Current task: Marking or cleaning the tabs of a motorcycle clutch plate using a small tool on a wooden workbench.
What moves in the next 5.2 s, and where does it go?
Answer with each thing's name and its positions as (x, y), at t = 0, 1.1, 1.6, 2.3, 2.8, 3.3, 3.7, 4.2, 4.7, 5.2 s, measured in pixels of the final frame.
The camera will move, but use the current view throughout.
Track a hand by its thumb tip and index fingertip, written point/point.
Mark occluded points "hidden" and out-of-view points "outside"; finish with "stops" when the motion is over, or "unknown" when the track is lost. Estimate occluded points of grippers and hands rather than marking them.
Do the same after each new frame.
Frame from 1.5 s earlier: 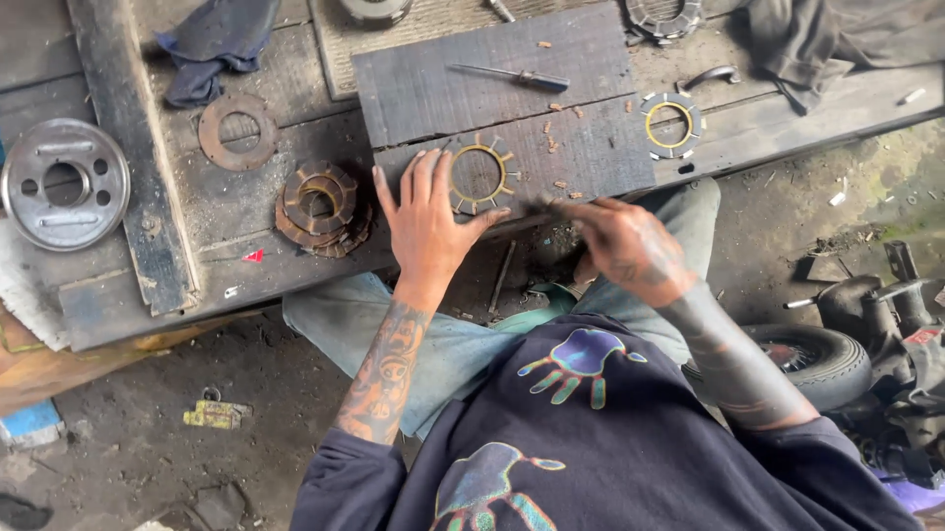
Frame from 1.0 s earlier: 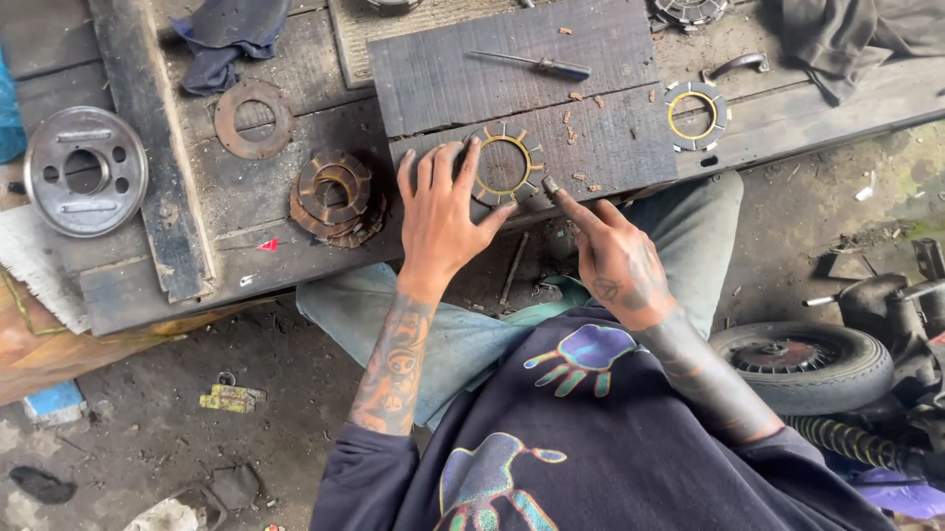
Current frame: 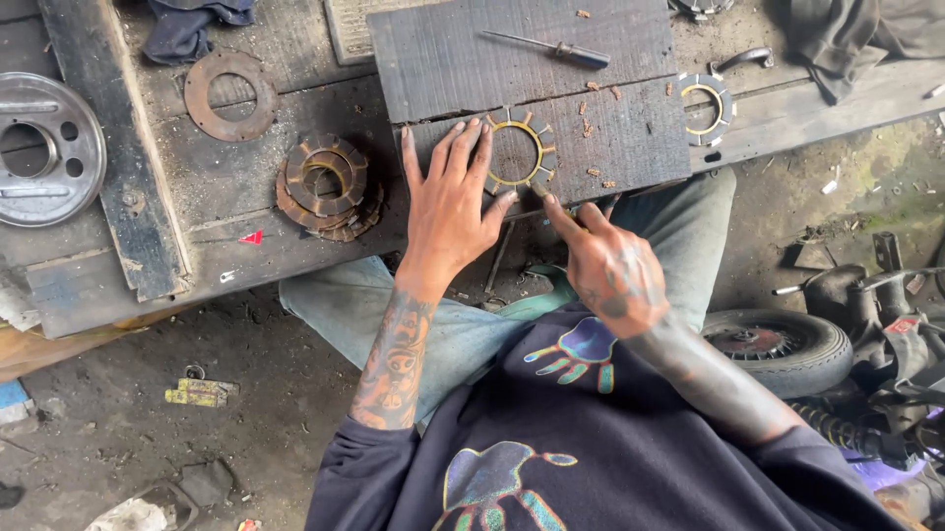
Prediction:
small yellow-handled brush: (542, 195) (533, 167) (627, 213) (553, 198) (588, 213) (532, 167) (548, 178) (529, 151) (543, 177) (607, 237)
left hand: (515, 195)/(490, 131) (514, 197)/(494, 133) (509, 190)/(498, 133) (517, 189)/(489, 127) (521, 179)/(468, 153) (508, 181)/(494, 117) (514, 174)/(497, 108) (515, 177)/(495, 114) (510, 177)/(491, 115) (530, 190)/(481, 144)
right hand: (580, 242)/(548, 199) (560, 220)/(535, 169) (651, 254)/(633, 214) (589, 252)/(557, 208) (618, 259)/(595, 211) (570, 224)/(535, 166) (585, 231)/(554, 183) (569, 208)/(531, 149) (577, 222)/(544, 176) (630, 269)/(612, 248)

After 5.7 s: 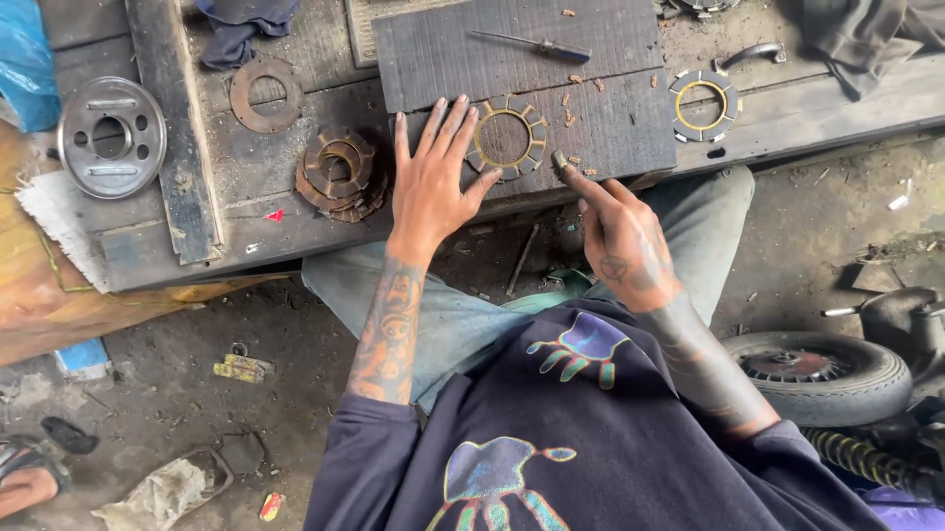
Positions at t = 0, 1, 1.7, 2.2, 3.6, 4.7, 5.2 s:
brown segmented clutch plate with yellow inner rim: (502, 139) (499, 138) (513, 146) (512, 143) (498, 143) (510, 157) (464, 120)
small yellow-handled brush: (563, 164) (509, 150) (511, 155) (522, 174) (542, 157) (557, 219) (642, 220)
left hand: (504, 172)/(475, 112) (497, 171)/(469, 112) (503, 180)/(489, 117) (509, 182)/(488, 118) (499, 191)/(462, 140) (516, 218)/(491, 127) (443, 148)/(439, 145)
right hand: (588, 204)/(565, 167) (541, 198)/(511, 147) (539, 207)/(515, 157) (552, 233)/(526, 175) (578, 199)/(546, 163) (593, 262)/(562, 220) (651, 244)/(633, 204)

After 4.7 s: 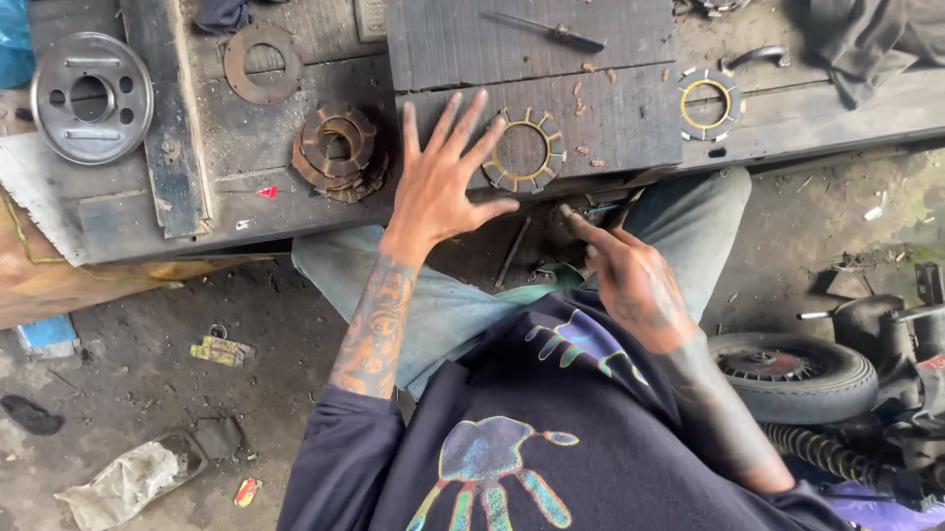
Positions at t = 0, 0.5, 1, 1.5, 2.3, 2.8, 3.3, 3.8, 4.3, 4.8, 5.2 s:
brown segmented clutch plate with yellow inner rim: (521, 150) (484, 108) (502, 127) (515, 161) (468, 140) (476, 166) (480, 166) (479, 162) (484, 158) stops
small yellow-handled brush: (569, 214) (650, 221) (664, 217) (661, 213) (647, 214) (541, 178) (496, 171) (515, 185) (506, 179) (488, 161) (512, 179)
left hand: (522, 212)/(504, 118) (462, 134)/(457, 131) (468, 155)/(467, 167) (476, 184)/(473, 202) (442, 139)/(430, 89) (483, 204)/(483, 120) (496, 200)/(472, 126) (505, 196)/(472, 122) (508, 194)/(474, 118) stops
right hand: (601, 259)/(574, 215) (657, 244)/(642, 205) (668, 238)/(656, 199) (666, 231)/(654, 194) (653, 233)/(640, 195) (578, 216)/(555, 182) (533, 200)/(504, 172) (545, 237)/(522, 189) (547, 213)/(515, 185) (525, 192)/(498, 164) (549, 216)/(521, 184)

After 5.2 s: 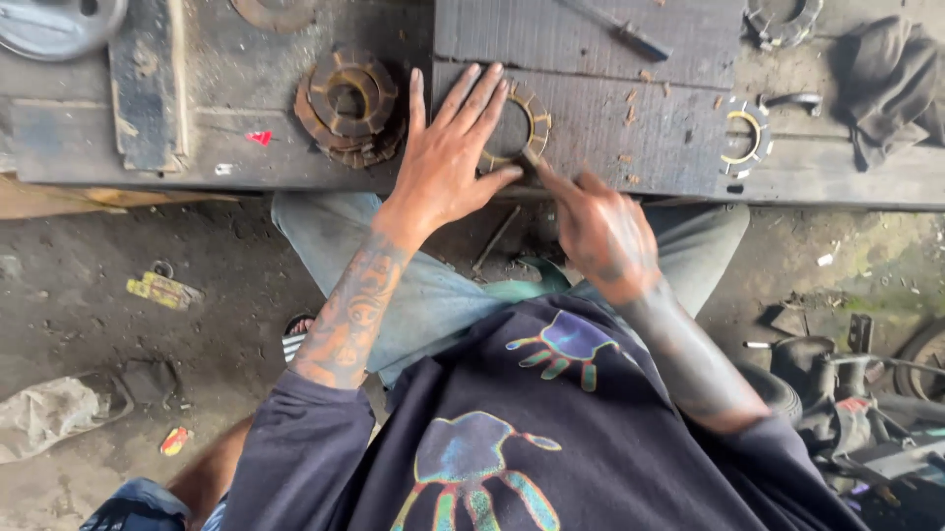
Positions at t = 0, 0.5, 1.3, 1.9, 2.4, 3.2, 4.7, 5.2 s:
brown segmented clutch plate with yellow inner rim: (505, 128) (487, 141) (496, 143) (492, 133) (494, 132) (499, 137) (484, 129) (489, 129)
small yellow-handled brush: (533, 159) (533, 175) (517, 160) (506, 150) (567, 194) (521, 156) (551, 203) (519, 145)
left hand: (516, 173)/(504, 82) (502, 193)/(481, 99) (503, 188)/(489, 98) (500, 183)/(486, 92) (497, 180)/(497, 83) (504, 186)/(499, 99) (481, 171)/(491, 86) (484, 171)/(480, 88)
right hand: (566, 206)/(542, 166) (570, 218)/(543, 177) (551, 204)/(520, 160) (543, 191)/(512, 155) (594, 227)/(568, 187) (559, 196)/(526, 153) (579, 237)/(560, 214) (552, 181)/(522, 141)

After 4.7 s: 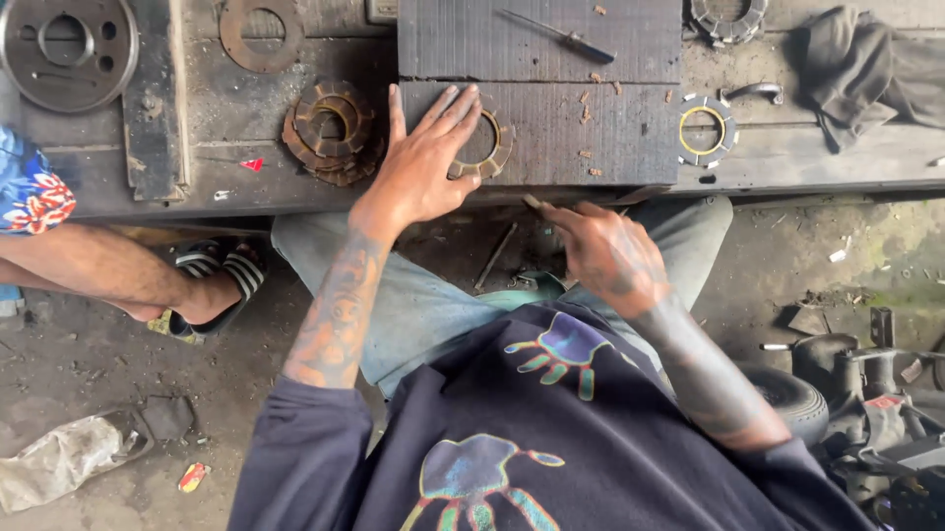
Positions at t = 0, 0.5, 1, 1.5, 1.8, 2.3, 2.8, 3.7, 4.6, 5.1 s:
small yellow-handled brush: (536, 204) (503, 151) (514, 159) (554, 177) (513, 152) (523, 161) (502, 152) (558, 195) (527, 163) (515, 149)
left hand: (470, 179)/(475, 101) (474, 180)/(466, 104) (473, 171)/(462, 89) (466, 160)/(480, 79) (486, 168)/(470, 95) (487, 171)/(466, 94) (486, 170)/(466, 93) (473, 157)/(463, 82) (499, 175)/(481, 95) (494, 174)/(474, 95)
right hand: (565, 233)/(545, 213) (536, 182)/(505, 147) (547, 205)/(522, 160) (584, 217)/(565, 180) (555, 187)/(523, 160) (558, 203)/(532, 160) (552, 195)/(505, 148) (590, 235)/(568, 201) (567, 195)/(535, 164) (552, 184)/(522, 152)

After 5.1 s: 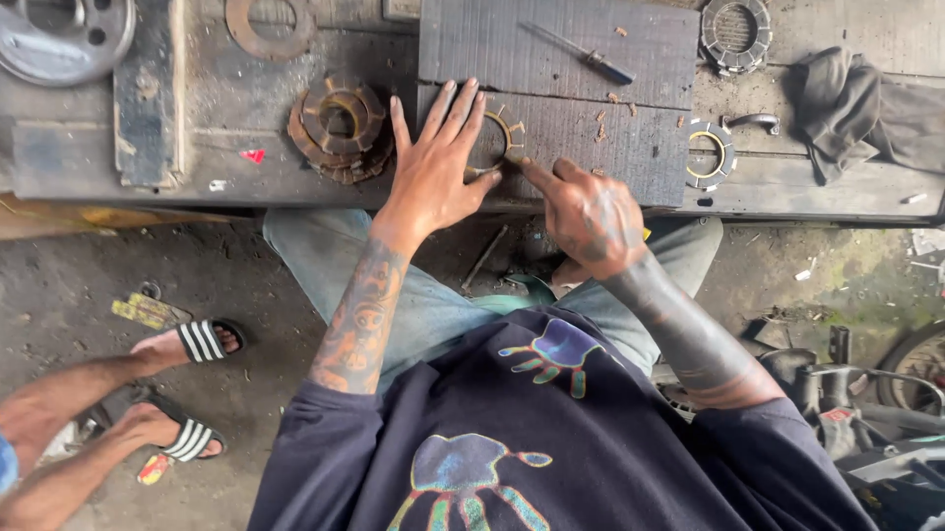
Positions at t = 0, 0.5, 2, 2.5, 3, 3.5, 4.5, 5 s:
small yellow-handled brush: (518, 159) (505, 150) (511, 154) (562, 180) (507, 147) (541, 180) (531, 164) (534, 163)
right hand: (553, 197)/(525, 163) (550, 188)/(517, 155) (536, 183)/(514, 151) (593, 214)/(570, 178) (541, 179)/(511, 145) (579, 216)/(554, 184) (570, 187)/(538, 162) (580, 198)/(540, 160)

